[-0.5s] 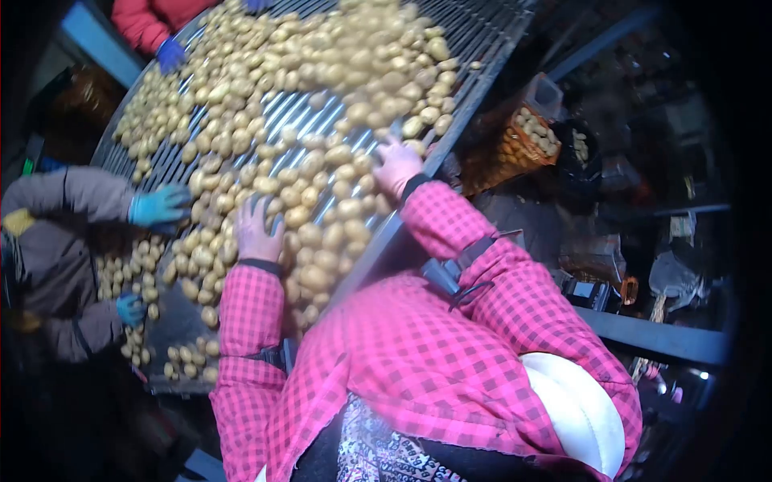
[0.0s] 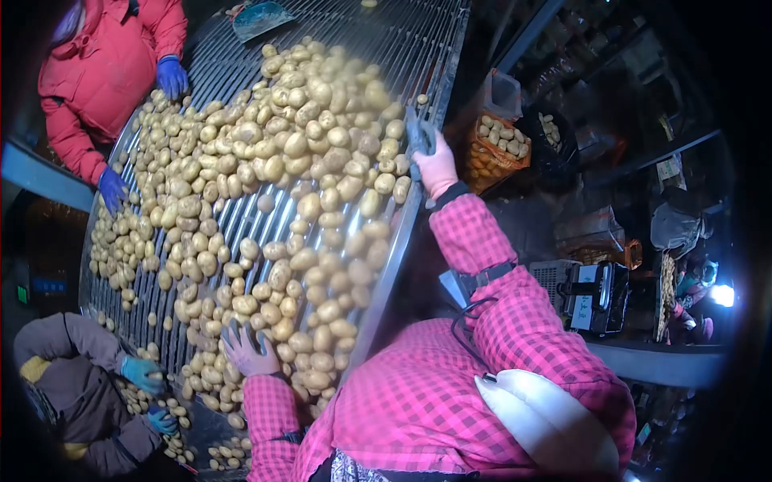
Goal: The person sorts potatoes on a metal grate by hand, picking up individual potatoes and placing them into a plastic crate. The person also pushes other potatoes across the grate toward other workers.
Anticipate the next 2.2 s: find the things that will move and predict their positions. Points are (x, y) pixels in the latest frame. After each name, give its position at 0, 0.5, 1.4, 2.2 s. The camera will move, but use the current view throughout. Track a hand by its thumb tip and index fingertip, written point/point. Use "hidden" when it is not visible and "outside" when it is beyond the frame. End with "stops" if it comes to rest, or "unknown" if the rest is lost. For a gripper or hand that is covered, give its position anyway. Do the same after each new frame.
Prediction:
pile of yellow potatoes: (283, 259) (282, 205) (260, 263) (273, 307)
left hand: (261, 337)/(247, 325) (258, 333)/(245, 323) (266, 331)/(238, 313) (260, 360)/(240, 352)
right hand: (416, 151)/(421, 126) (379, 96)/(383, 79) (266, 271)/(252, 240) (345, 304)/(331, 276)

